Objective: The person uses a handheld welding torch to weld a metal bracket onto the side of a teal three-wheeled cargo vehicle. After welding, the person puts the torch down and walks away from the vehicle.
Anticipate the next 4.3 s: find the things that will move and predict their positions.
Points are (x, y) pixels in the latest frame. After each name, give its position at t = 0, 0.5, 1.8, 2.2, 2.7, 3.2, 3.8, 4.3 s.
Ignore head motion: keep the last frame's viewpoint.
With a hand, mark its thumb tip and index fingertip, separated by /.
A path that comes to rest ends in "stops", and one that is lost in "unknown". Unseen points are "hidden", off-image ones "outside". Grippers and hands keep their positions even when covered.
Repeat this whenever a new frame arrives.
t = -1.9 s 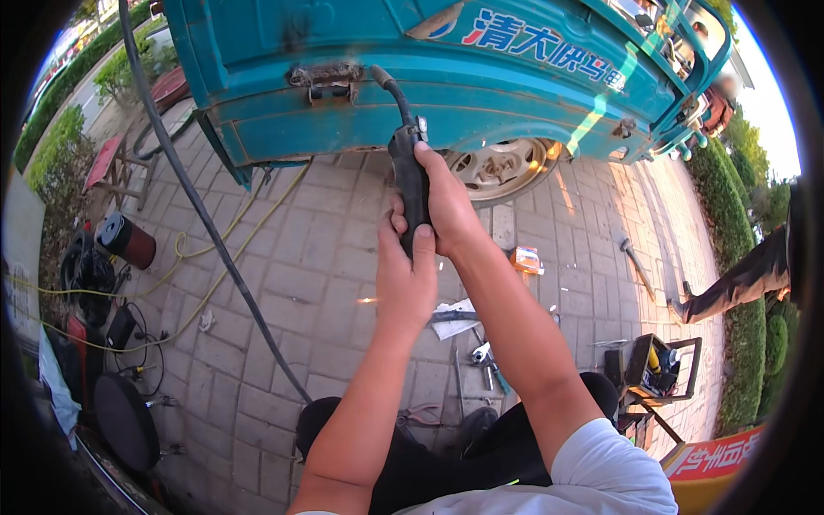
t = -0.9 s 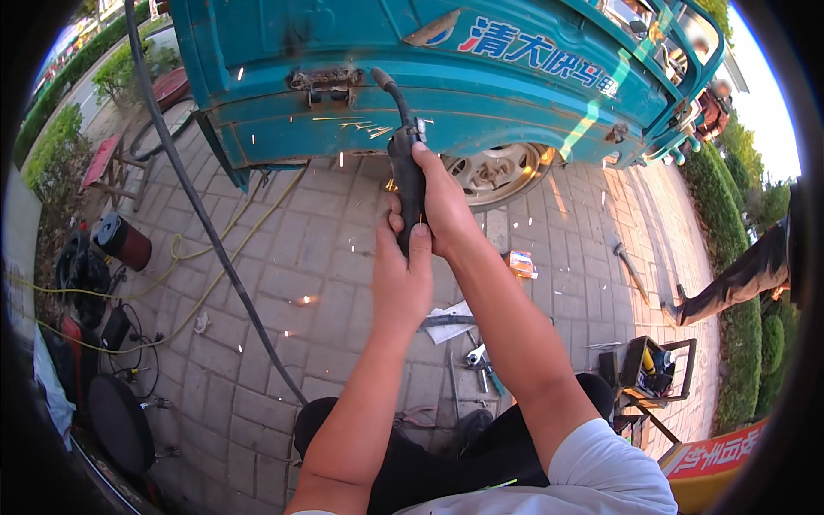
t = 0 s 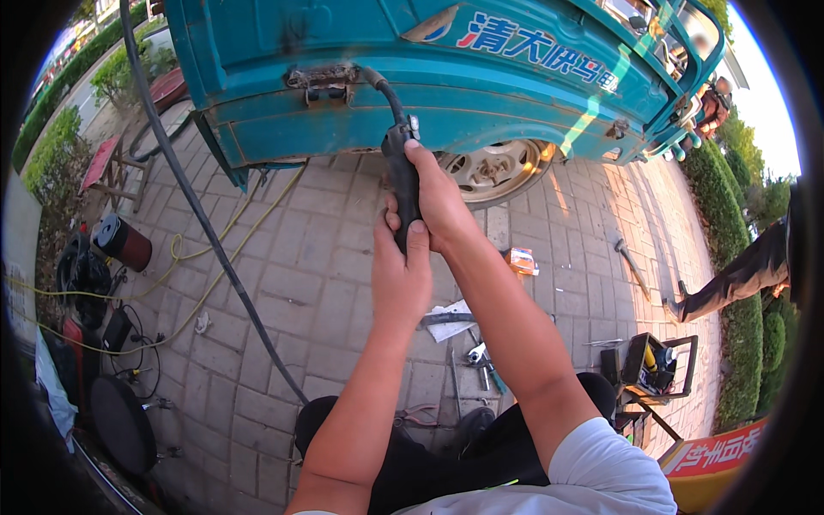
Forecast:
black welding torch: (400, 158) (413, 174) (403, 161) (396, 158) (399, 160) stops
left hand: (417, 223)/(395, 209) (432, 237)/(409, 225) (421, 229)/(394, 209) unknown
right hand: (411, 145)/(390, 177) (425, 159)/(403, 194) (414, 144)/(392, 176) (406, 140)/(386, 172) (411, 144)/(388, 177) (415, 143)/(388, 174) (412, 144)/(385, 174) (419, 148)/(391, 177)

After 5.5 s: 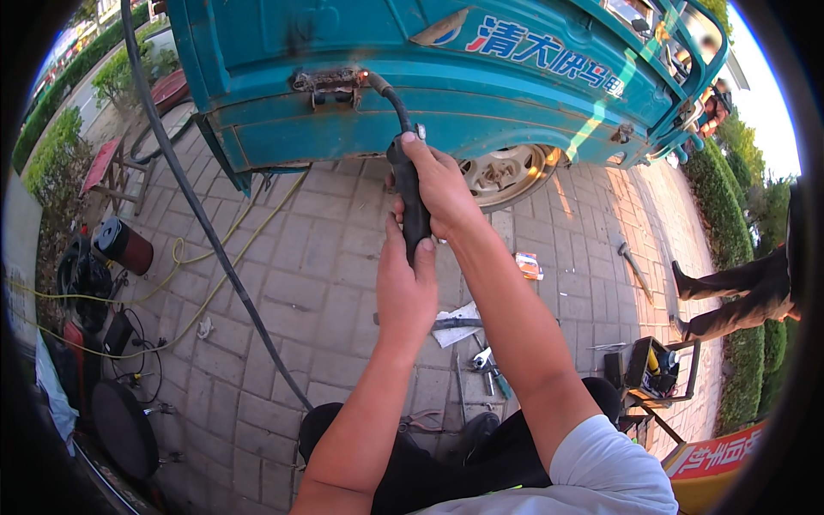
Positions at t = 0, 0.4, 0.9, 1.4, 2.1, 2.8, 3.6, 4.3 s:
right hand: (408, 133)/(398, 159) (407, 132)/(396, 160) (418, 145)/(404, 162) (414, 141)/(399, 159) (419, 146)/(406, 161) (412, 148)/(402, 164) (413, 151)/(403, 167) (408, 146)/(394, 163)

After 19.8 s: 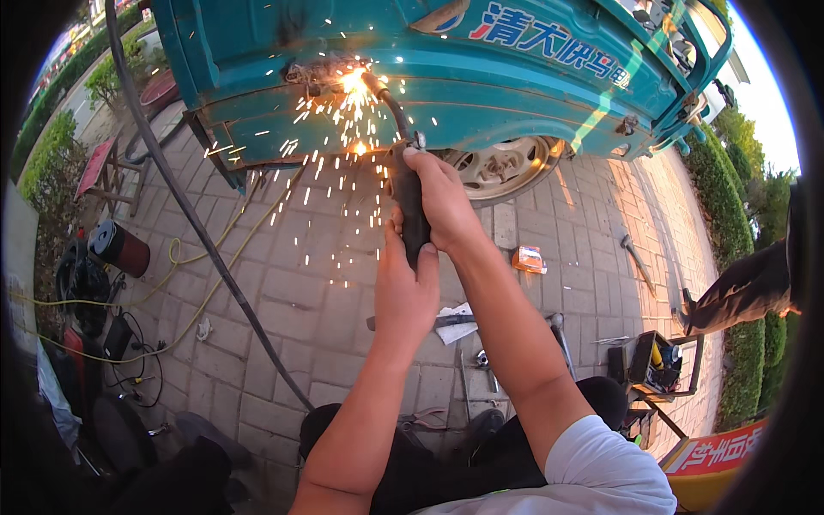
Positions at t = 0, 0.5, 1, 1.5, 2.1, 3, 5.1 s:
black welding torch: (406, 175) (406, 182) (388, 187) (385, 180) (386, 180) (384, 177) (390, 184)
left hand: (428, 244)/(399, 208) (423, 252)/(393, 221) (397, 239)/(374, 201) (393, 233)/(375, 196) (398, 232)/(375, 194) (395, 229)/(374, 193) (402, 237)/(376, 200)
right hand: (409, 151)/(397, 170) (413, 153)/(398, 174) (399, 160)/(377, 181) (394, 154)/(373, 175) (396, 153)/(374, 175) (391, 152)/(371, 172) (399, 159)/(380, 178)

